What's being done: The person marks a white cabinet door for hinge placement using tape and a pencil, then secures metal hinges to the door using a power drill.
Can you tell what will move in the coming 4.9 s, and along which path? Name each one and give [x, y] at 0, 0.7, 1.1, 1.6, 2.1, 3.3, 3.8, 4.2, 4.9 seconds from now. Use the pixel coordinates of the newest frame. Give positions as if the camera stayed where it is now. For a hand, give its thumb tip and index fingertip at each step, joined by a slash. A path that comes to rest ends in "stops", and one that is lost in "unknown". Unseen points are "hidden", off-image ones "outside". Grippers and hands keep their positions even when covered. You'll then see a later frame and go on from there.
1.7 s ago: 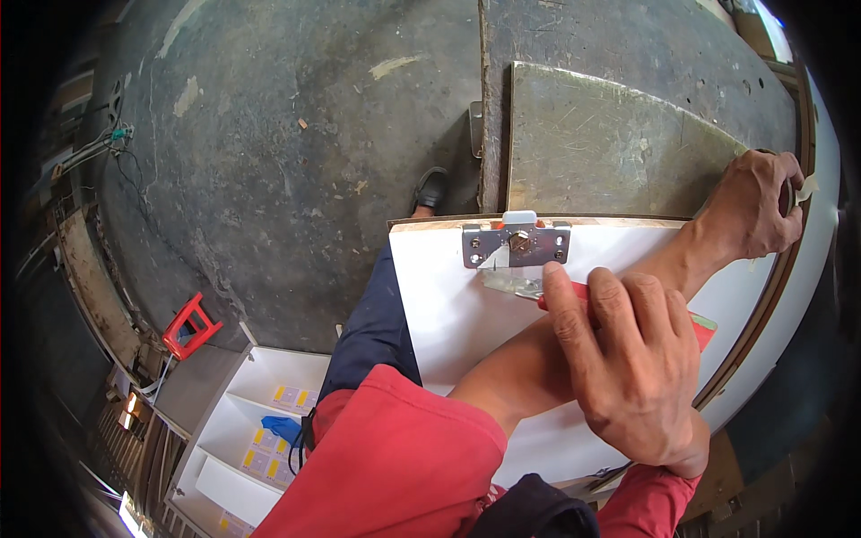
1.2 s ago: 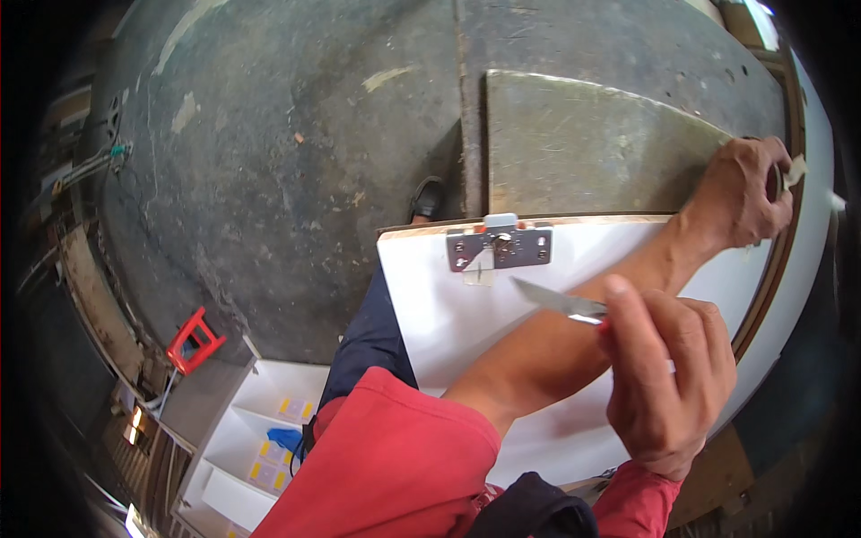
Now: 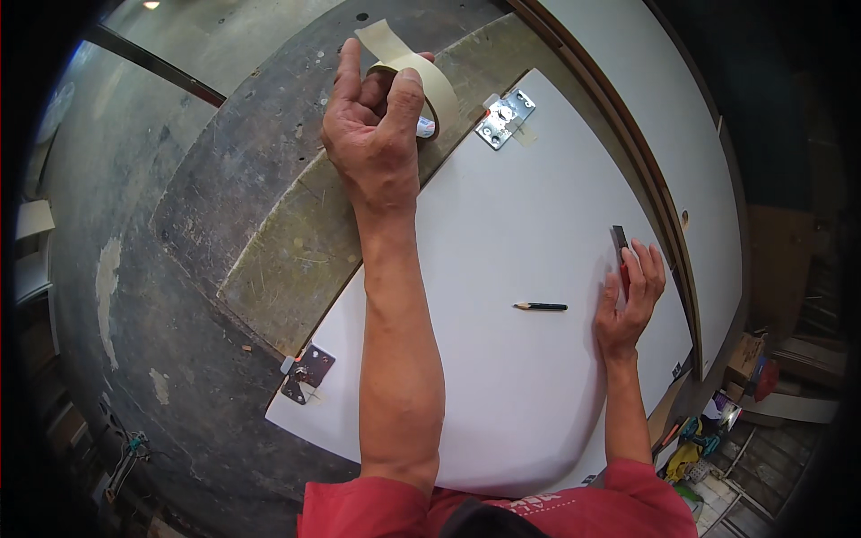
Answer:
roll of masking tape: [414, 97] [410, 100] [420, 95] [399, 88] [402, 94] [204, 329] [228, 197] [240, 243] [240, 243]
left hand: [413, 68]/[356, 45] [414, 72]/[358, 48] [416, 65]/[367, 39] [415, 61]/[364, 32] [408, 73]/[354, 46] [211, 312]/[204, 244] [272, 222]/[272, 157] [242, 288]/[225, 241] [266, 303]/[267, 278]
right hand: [614, 274]/[625, 251] [522, 157]/[513, 126] [554, 157]/[540, 134] [579, 152]/[551, 136] [571, 146]/[546, 131] [468, 327]/[463, 303] [318, 401]/[328, 366] [320, 394]/[323, 369] [450, 475]/[466, 467]

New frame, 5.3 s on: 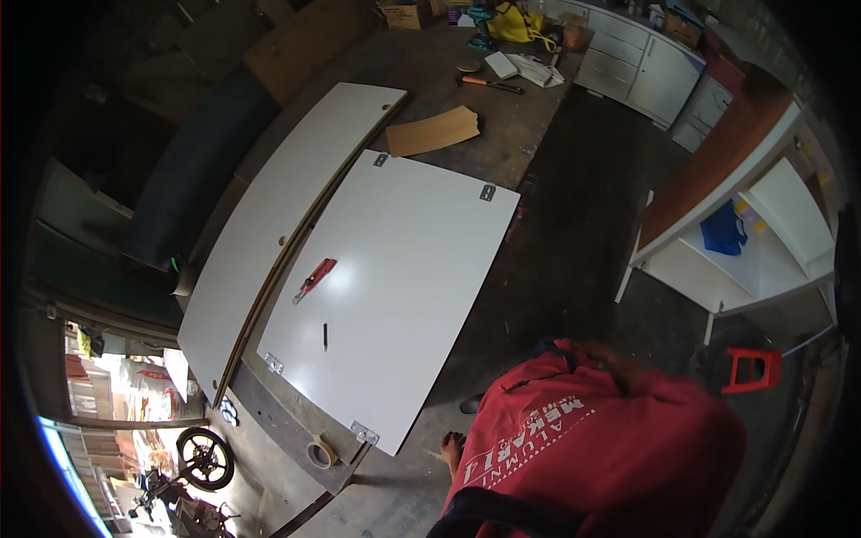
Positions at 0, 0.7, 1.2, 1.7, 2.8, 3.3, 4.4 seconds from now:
teal cordless drill: [480, 27] [480, 27] [480, 27] [480, 27] [464, 6] [477, 127] [478, 150]
left hand: [459, 437]/[458, 436] [482, 362]/[483, 365] [470, 335]/[471, 338] [586, 280]/[585, 285] [491, 240]/[479, 257] [467, 200]/[434, 216] [466, 198]/[462, 199]
right hand: [566, 341]/[563, 348] [565, 236]/[564, 237] [502, 92]/[499, 92] [458, 49]/[471, 45] [443, 10]/[436, 20] [481, 142]/[472, 144] [473, 158]/[458, 162]

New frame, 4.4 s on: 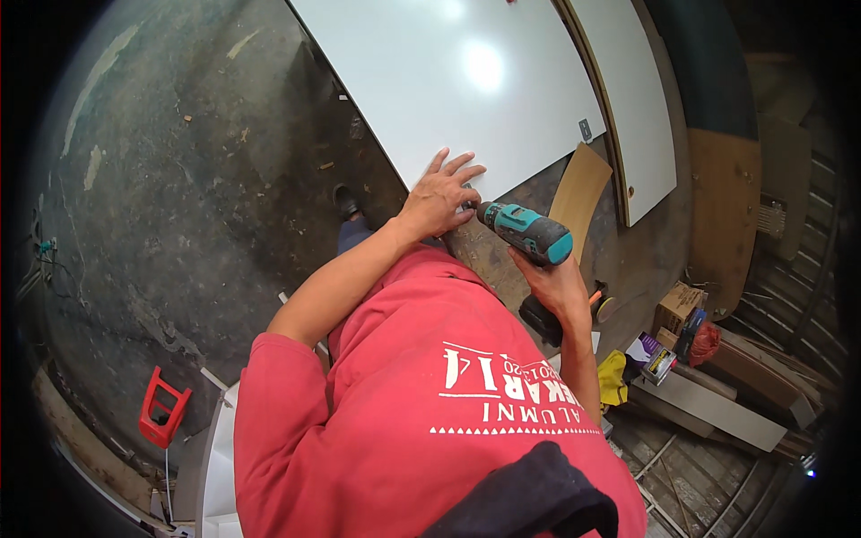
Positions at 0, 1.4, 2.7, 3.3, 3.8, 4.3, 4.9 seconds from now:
teal cordless drill: [533, 249] [540, 251] [553, 274] [593, 248] [636, 187] [638, 173] [641, 148]
left hand: [471, 211]/[473, 206] [471, 207]/[473, 202] [459, 206]/[471, 174] [506, 140]/[509, 127] [579, 139]/[580, 130] stops
right hand: [513, 251]/[522, 232] [522, 260]/[532, 241] [530, 270]/[531, 265] [570, 244]/[568, 239] [616, 179]/[610, 195] [620, 169]/[617, 184] [620, 152]/[620, 166]

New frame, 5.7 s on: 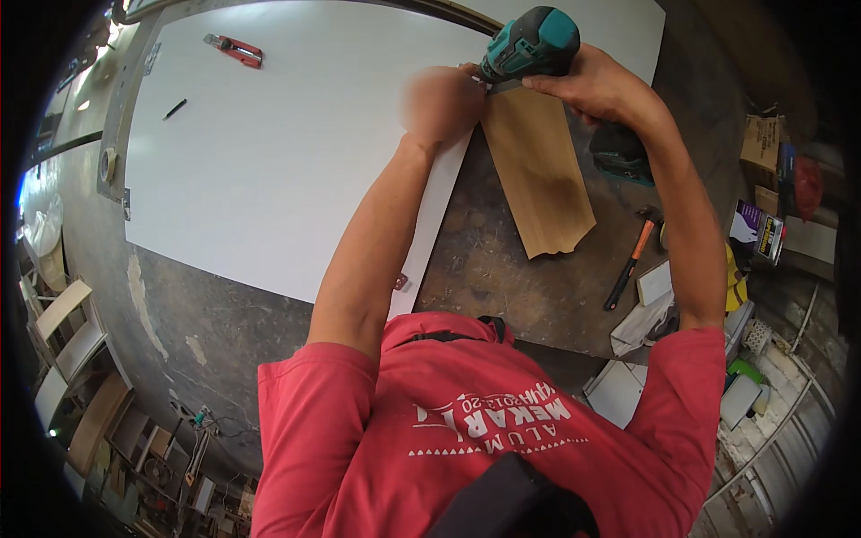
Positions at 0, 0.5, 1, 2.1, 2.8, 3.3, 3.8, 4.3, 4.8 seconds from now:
teal cordless drill: [542, 56] [553, 63] [577, 76] [612, 255] [566, 96] [556, 90] [527, 50] [555, 66] [493, 286]
left hand: [485, 85]/[480, 74] [488, 86]/[482, 75] [483, 74]/[477, 68] [467, 76]/[441, 75] [448, 93]/[454, 75] [452, 90]/[454, 74] [452, 89]/[455, 73] [443, 88]/[447, 75] [398, 279]/[398, 254]
right hand: [527, 83]/[567, 99] [534, 88]/[569, 104] [555, 94]/[572, 104] [595, 253]/[588, 265] [545, 111]/[557, 124] [539, 102]/[554, 114] [533, 80]/[552, 86] [546, 102]/[565, 108] [487, 301]/[490, 275]

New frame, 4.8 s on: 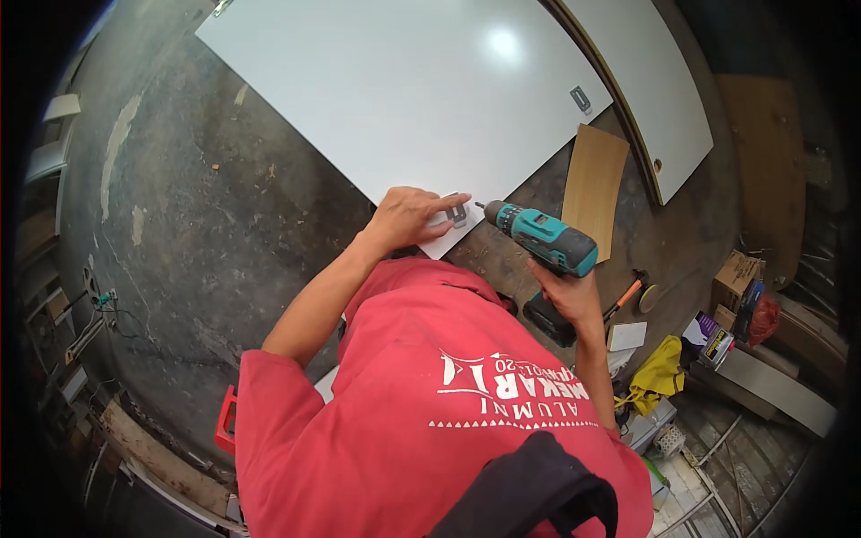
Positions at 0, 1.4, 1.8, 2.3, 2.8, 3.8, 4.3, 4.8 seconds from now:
teal cordless drill: [549, 250] [526, 255] [518, 260] [534, 311] [531, 291] stops
left hand: [448, 218]/[463, 196] [457, 221]/[463, 201] [456, 220]/[463, 201] [443, 175]/[449, 172] [476, 262]/[477, 257] [502, 265]/[512, 255] [603, 334]/[613, 315] [425, 273]/[418, 251]
right hand: [533, 264]/[540, 246] [515, 267]/[522, 249] [518, 277]/[527, 266] [527, 309]/[549, 280] [516, 295]/[542, 262] [642, 287]/[643, 281] [618, 304]/[618, 292] [598, 305]/[590, 308]

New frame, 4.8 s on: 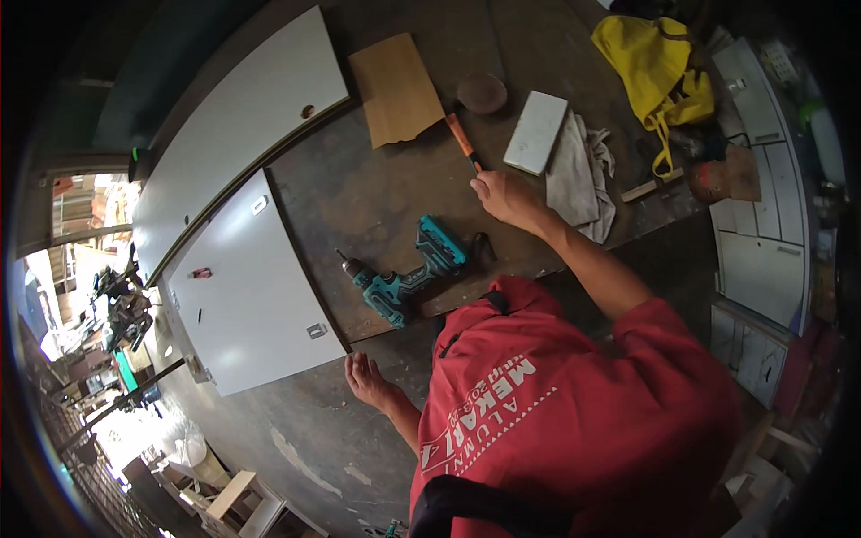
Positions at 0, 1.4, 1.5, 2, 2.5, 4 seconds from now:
teal cordless drill: [406, 280] [406, 280] [406, 280] [406, 280] [406, 280] [425, 197]
orange and black hammer: [467, 148] [467, 148] [471, 153] [504, 96] [514, 91] [514, 91]
brown wood veneer sheet: [396, 90] [396, 90] [396, 90] [396, 90] [407, 77] [389, 78]
left hand: [354, 364]/[349, 356] [430, 374]/[426, 370] [430, 373]/[427, 369] [432, 373]/[429, 369] [435, 368]/[429, 362] [444, 378]/[442, 376]
right hand: [472, 183]/[483, 186] [519, 170]/[523, 158] [488, 172]/[494, 153] [505, 113]/[509, 89] [443, 92]/[441, 94] [402, 212]/[389, 179]

